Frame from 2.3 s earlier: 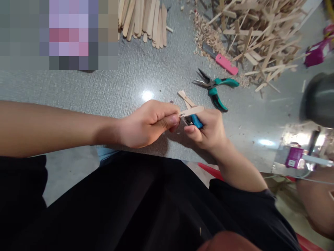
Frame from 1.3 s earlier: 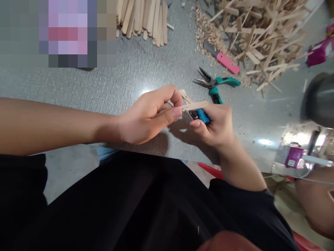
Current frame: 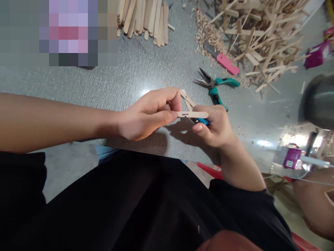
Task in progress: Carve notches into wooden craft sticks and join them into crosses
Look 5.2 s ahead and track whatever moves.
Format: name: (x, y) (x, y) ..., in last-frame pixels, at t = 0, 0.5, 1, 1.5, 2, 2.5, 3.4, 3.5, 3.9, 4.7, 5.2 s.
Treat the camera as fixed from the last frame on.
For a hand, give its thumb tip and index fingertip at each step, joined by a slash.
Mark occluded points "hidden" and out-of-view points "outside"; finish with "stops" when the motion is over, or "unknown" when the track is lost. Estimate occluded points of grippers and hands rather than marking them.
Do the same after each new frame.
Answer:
notched wooden craft stick: (185, 114) (185, 115) (185, 116) (185, 122) (183, 131) (185, 124) (184, 114) (182, 111) (180, 108) (179, 98) (182, 98)
blue utility knife: (202, 122) (203, 122) (203, 124) (201, 123) (199, 128) (200, 123) (204, 120) (205, 115) (203, 111) (191, 126) (191, 126)
green-handled pliers: (214, 85) (214, 85) (214, 85) (214, 85) (214, 85) (214, 85) (214, 85) (214, 85) (214, 85) (216, 84) (209, 103)
left hand: (183, 120)/(173, 117) (188, 121)/(174, 116) (193, 121)/(174, 116) (185, 129)/(173, 121) (186, 132)/(173, 129) (184, 129)/(173, 124) (182, 125)/(163, 124) (181, 122)/(162, 123) (178, 118)/(163, 120) (178, 106)/(166, 112) (180, 107)/(170, 113)
right hand: (186, 128)/(204, 126) (187, 130)/(203, 127) (188, 130)/(203, 127) (187, 133)/(202, 130) (187, 139)/(199, 135) (190, 135)/(202, 130) (198, 130)/(202, 129) (200, 123)/(196, 125) (191, 109)/(196, 119) (207, 92)/(213, 83) (197, 112)/(202, 101)

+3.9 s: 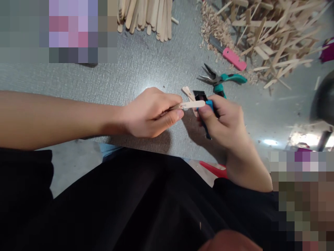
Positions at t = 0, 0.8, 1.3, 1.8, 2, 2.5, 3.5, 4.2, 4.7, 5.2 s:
notched wooden craft stick: (183, 106) (182, 95) (186, 95) (186, 97) (187, 99) (188, 92) (180, 78) (183, 80) (182, 80) (181, 75)
blue utility knife: (207, 109) (194, 124) stops
green-handled pliers: (219, 82) (220, 81) (213, 100) (209, 104) (209, 106) (210, 111) (207, 98) (207, 98) (203, 100) (201, 100)
left hand: (181, 115)/(165, 118) (182, 104)/(169, 110) (183, 105)/(173, 111) (183, 106)/(173, 114) (184, 107)/(173, 115) (189, 99)/(170, 108) (186, 85)/(173, 105) (196, 84)/(181, 109) (193, 84)/(182, 108) (191, 79)/(181, 106)
right hand: (195, 107)/(200, 117) (211, 89)/(217, 79) (201, 110)/(206, 99) (197, 117)/(199, 104) (196, 118)/(199, 105) (199, 124)/(197, 113) (193, 108)/(201, 97) (193, 108)/(202, 97) (189, 110)/(199, 98) (188, 109)/(196, 99)

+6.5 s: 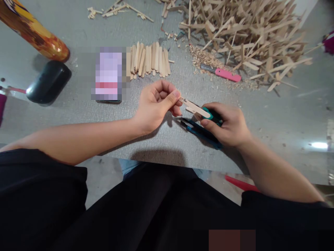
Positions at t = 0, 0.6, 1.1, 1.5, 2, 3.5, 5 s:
notched wooden craft stick: (185, 101) (185, 106) (188, 95) (184, 97) (181, 93) (188, 122) (188, 108)
green-handled pliers: (206, 112) (209, 114) (210, 111) (207, 114) (211, 101) (214, 117) (210, 115)
left hand: (190, 86)/(172, 96) (195, 93)/(175, 104) (198, 102)/(175, 107) (194, 97)/(173, 107) (186, 94)/(174, 102) (186, 118)/(180, 121) (192, 105)/(178, 104)
right hand: (199, 121)/(197, 115) (200, 125)/(200, 119) (200, 119)/(200, 115) (197, 120)/(200, 121) (203, 108)/(210, 100) (205, 127)/(208, 111) (204, 124)/(200, 117)

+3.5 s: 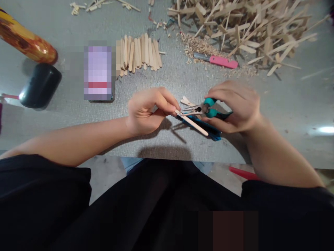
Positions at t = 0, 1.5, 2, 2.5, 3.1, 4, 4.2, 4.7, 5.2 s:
notched wooden craft stick: (181, 115) (181, 101) (182, 103) (182, 106) (184, 106) (176, 91) (175, 90) (175, 91) (177, 94)
green-handled pliers: (208, 107) (203, 106) (203, 108) (204, 110) (205, 107) (216, 95) (214, 94) (211, 96) (212, 93)
left hand: (179, 111)/(172, 115) (185, 97)/(171, 98) (188, 100)/(175, 105) (190, 104)/(174, 110) (186, 103)/(170, 110) (177, 86)/(165, 97) (177, 84)/(166, 96) (173, 86)/(167, 96) (179, 94)/(170, 94)
right hand: (200, 119)/(201, 102) (200, 116)/(196, 109) (201, 118)/(199, 115) (203, 119)/(196, 114) (203, 118)/(202, 112) (210, 104)/(211, 94) (210, 104)/(210, 91) (208, 104)/(207, 91) (208, 101)/(207, 88)

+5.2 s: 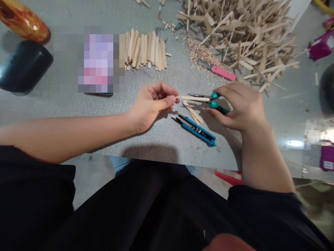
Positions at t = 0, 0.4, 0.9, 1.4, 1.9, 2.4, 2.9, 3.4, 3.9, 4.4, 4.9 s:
notched wooden craft stick: (181, 98) (182, 100) (185, 105) (184, 105) (179, 96) (181, 100) (182, 98) (189, 106) (187, 108) (185, 104) (182, 100)
green-handled pliers: (212, 100) (211, 109) (209, 116) (206, 118) (213, 93) (218, 95) stops
notched wooden craft stick: (194, 112) (194, 112) (194, 112) (194, 112) (194, 112) (194, 112) (191, 108) (193, 112) (187, 113) (187, 111) (193, 109)
left hand: (182, 98)/(173, 96) (184, 101)/(176, 97) (183, 104)/(178, 102) (181, 104)/(179, 105) (187, 95)/(171, 100) (188, 101)/(171, 105) (186, 98)/(173, 96) (194, 111)/(178, 108) (191, 114)/(179, 109) (191, 111)/(178, 105) (188, 107)/(180, 99)
right hand: (207, 108)/(207, 96) (203, 116)/(202, 110) (203, 123)/(197, 116) (203, 125)/(198, 117) (203, 100)/(209, 87) (190, 110)/(194, 113) (190, 112)/(189, 113) (189, 113)/(187, 115) (184, 115)/(182, 116) (181, 116)/(186, 117) (190, 112)/(193, 115)

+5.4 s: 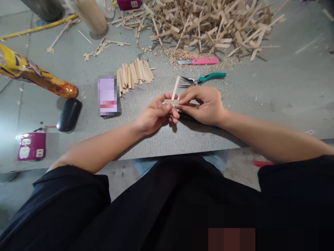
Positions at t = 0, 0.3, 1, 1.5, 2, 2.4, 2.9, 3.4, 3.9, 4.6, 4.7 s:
notched wooden craft stick: (173, 99) (173, 99) (172, 99) (165, 96) (170, 97) (170, 97) (172, 97) (165, 94) (166, 93) (169, 97) (169, 97)
notched wooden craft stick: (176, 102) (176, 103) (181, 105) (185, 103) (183, 102) (181, 101) (181, 101) (181, 101) (181, 101) hidden hidden
notched wooden craft stick: (187, 107) (187, 107) (187, 107) (187, 107) (182, 103) (180, 104) (175, 102) (177, 96) (179, 96) (179, 101) (177, 100)
left hand: (176, 104)/(175, 100) (177, 104)/(176, 100) (176, 103)/(174, 97) (170, 96)/(166, 101) (174, 101)/(168, 103) (174, 103)/(167, 104) (176, 103)/(168, 105) (169, 98)/(162, 101) (170, 98)/(162, 102) (172, 101)/(166, 102) (173, 102)/(167, 103)
right hand: (176, 106)/(180, 108) (175, 107)/(178, 108) (175, 109)/(178, 105) (190, 109)/(193, 109) (181, 107)/(185, 107) (175, 109)/(184, 106) (172, 107)/(180, 104) (178, 99)/(187, 98) (182, 100)/(185, 103) (184, 100)/(182, 106) (183, 102)/(181, 108)

